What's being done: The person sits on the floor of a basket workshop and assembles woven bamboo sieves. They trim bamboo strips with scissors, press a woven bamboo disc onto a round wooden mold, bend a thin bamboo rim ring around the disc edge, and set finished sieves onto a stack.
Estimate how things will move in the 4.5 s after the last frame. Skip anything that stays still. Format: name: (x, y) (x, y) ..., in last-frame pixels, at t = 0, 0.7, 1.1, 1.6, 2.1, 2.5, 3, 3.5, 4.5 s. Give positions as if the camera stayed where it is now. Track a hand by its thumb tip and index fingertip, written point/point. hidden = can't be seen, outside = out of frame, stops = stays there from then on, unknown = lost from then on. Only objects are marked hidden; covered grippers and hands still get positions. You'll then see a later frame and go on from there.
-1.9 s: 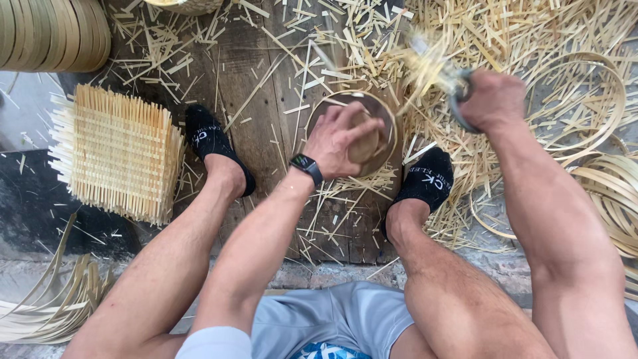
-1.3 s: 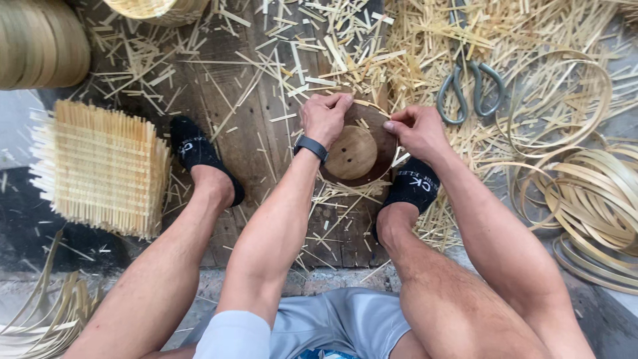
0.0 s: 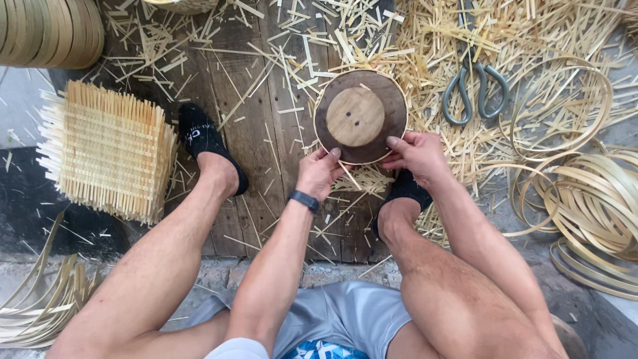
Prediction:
round wooden mold: (360, 117) (394, 144) (413, 148) (422, 148) (438, 150) (435, 148) (413, 148) (374, 116) hidden
round woven bamboo sieve: (360, 118) (395, 136) (323, 124) (330, 122) outside outside outside outside outside
woven bamboo mat: (106, 148) (106, 148) (106, 148) (106, 148) (106, 148) (106, 148) (106, 148) (119, 145) (350, 126)
left hand: (337, 148)/(339, 144) (388, 144)/(378, 119) (274, 118)/(289, 113) (307, 162)/(320, 145) (201, 8)/outside (208, 10)/outside (219, 16)/outside (188, 158)/(139, 131) (308, 131)/(286, 116)
right hand: (391, 139)/(389, 145) (370, 165)/(398, 136) (436, 170)/(415, 136) (437, 170)/(427, 144) (455, 170)/(443, 144) (449, 168)/(442, 145) (434, 166)/(419, 145) (411, 121)/(398, 120) (389, 134)/(391, 120)

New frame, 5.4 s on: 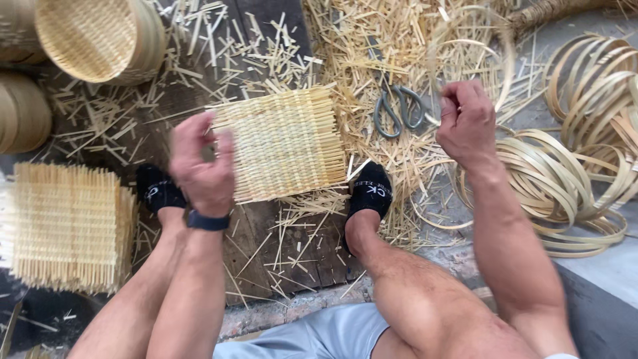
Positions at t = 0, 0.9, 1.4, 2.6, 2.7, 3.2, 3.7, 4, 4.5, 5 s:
woven bamboo mat: (279, 143) (279, 143) (279, 143) (279, 143) (279, 143) (279, 143) (289, 135) (283, 135) (281, 134) (280, 128)
thin bamboo rim ring: (473, 62) (290, 172) (279, 167) (281, 141) (282, 141) (282, 139) (287, 140) (282, 140) (283, 139) (280, 131)
thin bamboo rim ring: (469, 85) (415, 106) (389, 116) stops
left hand: (227, 127)/(213, 115) (201, 118)/(208, 151) (228, 120)/(220, 146) (243, 145)/(235, 139) (244, 144)/(236, 138) (244, 144)/(238, 141) (274, 99)/(275, 95) (276, 97)/(279, 99) (269, 89)/(275, 92) (281, 155)/(280, 151)
right hand: (446, 99)/(446, 96) (334, 89)/(340, 125) (318, 96)/(335, 124) (321, 125)/(325, 119) (321, 124)/(326, 118) (323, 122)/(327, 116) (273, 192)/(260, 152) (263, 151)/(261, 120) (287, 79)/(289, 94) (399, 159)/(400, 137)

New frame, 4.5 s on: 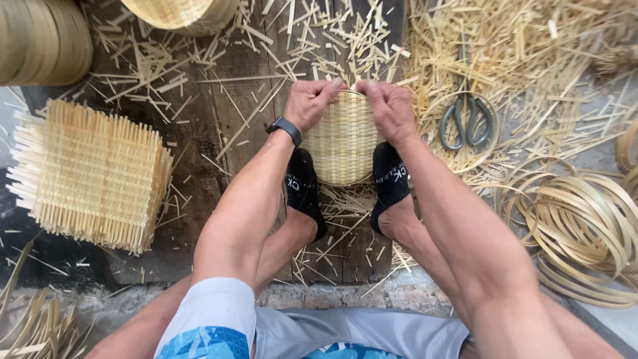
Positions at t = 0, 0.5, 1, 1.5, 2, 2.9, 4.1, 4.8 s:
metal scissors: (466, 103) (466, 103) (466, 103) (461, 116) (397, 162) (410, 126) (409, 125) (403, 121)
round wooden mold: hidden (344, 120) (335, 131) (339, 135) (338, 135) (352, 138) (349, 146) (349, 149)
woven bamboo mat: (346, 132) (347, 125) (339, 129) (342, 133) (338, 133) (354, 141) (346, 145) (343, 143)
left hand: (343, 79)/(346, 83) (338, 153)/(342, 150) (367, 137)/(336, 95) (365, 158)/(355, 109) (361, 156)/(340, 107) (371, 166)/(369, 118) (351, 184)/(375, 146) (362, 178)/(373, 131)
right hand: (367, 73)/(362, 88) (453, 179)/(459, 155) (484, 139)/(504, 123) (448, 143)/(458, 139) (381, 174)/(386, 183) (429, 133)/(441, 124) (423, 130)/(439, 122) (430, 124)/(439, 121)

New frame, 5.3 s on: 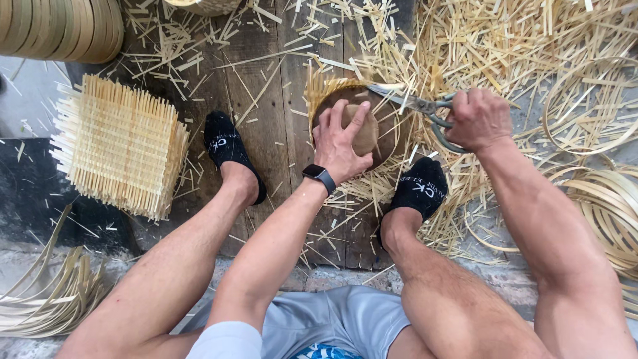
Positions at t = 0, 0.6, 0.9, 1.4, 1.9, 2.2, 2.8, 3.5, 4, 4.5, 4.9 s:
metal scissors: (424, 108) (417, 103) (417, 103) (417, 107) (417, 107) (472, 82) (487, 91) stops
round wooden mold: (357, 128) (356, 126) (354, 126) (357, 128) (358, 129) (355, 130) (372, 139) (368, 134) (366, 128) (395, 120) (452, 132)
woven bamboo mat: (354, 122) (357, 119) (355, 121) (358, 127) (359, 129) (357, 129) (375, 132) (371, 135) (367, 130) (390, 106) (333, 117)
thin bamboo rim ring: (357, 128) (355, 125) (353, 126) (358, 127) (359, 129) (356, 129) (375, 132) (370, 135) (367, 130) (390, 106) (334, 117)
left hand: (367, 157)/(368, 104) (373, 154)/(366, 97) (381, 149)/(365, 98) (365, 165)/(385, 117) (366, 165)/(383, 114) (373, 150)/(369, 95) (382, 90)/(373, 88) (332, 132)/(322, 128) (342, 150)/(343, 149) (373, 136)/(365, 106) (293, 89)/(302, 98)
right hand: (452, 109)/(462, 108) (432, 119)/(457, 98) (434, 115)/(452, 102) (435, 117)/(456, 101) (438, 116)/(451, 105) (464, 109)/(493, 106) (404, 129)/(411, 131) (405, 142)/(409, 144) (394, 152)/(395, 153) (389, 136)/(402, 118) (486, 146)/(455, 122)

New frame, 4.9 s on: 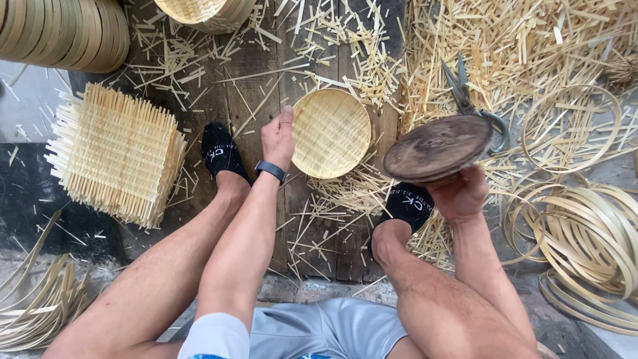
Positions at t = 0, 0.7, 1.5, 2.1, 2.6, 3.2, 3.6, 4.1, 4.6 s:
round wooden mold: (438, 150) (376, 150) (377, 150) (345, 125) hidden hidden hidden hidden hidden
woven bamboo mat: (328, 133) outside outside outside stops
thin bamboo rim ring: (328, 133) outside outside hidden hidden outside stops
thin bamboo rim ring: (570, 129) (570, 129) (570, 129) (570, 129) (570, 129) (570, 129) (579, 136) (482, 204) (356, 227)
woven bamboo mat: (117, 153) (117, 153) (117, 153) (104, 143) (339, 129) (336, 137) (335, 144) stops
left hand: (290, 105)/(298, 114) (222, 25)/(234, 14) (213, 12)/outside (131, 145)/(124, 143) (340, 186)/(350, 166) (296, 144)/(289, 132) (251, 131)/(221, 117) (446, 162)/(450, 142) (305, 116)/(296, 155)
right hand: (468, 163)/(440, 140) (393, 166)/(392, 149) (407, 156)/(392, 158) (381, 162)/(372, 166) (384, 137)/(389, 123) (373, 144)/(382, 129) (515, 160)/(535, 155) (501, 168)/(487, 148) (425, 101)/(453, 149)

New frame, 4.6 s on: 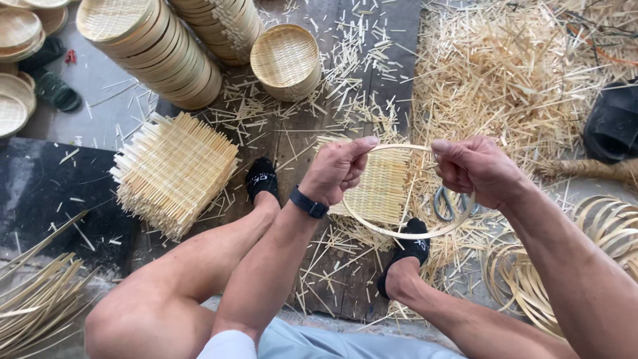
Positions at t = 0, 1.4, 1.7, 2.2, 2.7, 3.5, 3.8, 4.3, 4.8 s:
thin bamboo rim ring: (407, 190) (379, 194) (379, 185) (381, 181) (373, 190) (363, 182) (361, 186) stops
left hand: (371, 138)/(359, 162) (349, 146)/(341, 157) (336, 147)/(348, 166) (334, 152)/(342, 168) (339, 153)/(348, 169) (330, 175)/(328, 172) (327, 182)/(324, 177) stops
right hand: (436, 144)/(453, 174) (418, 154)/(423, 183) (430, 156)/(416, 173) (432, 160)/(414, 175) (420, 167)/(413, 186) (398, 186)/(402, 183) (392, 193)/(395, 187) stops

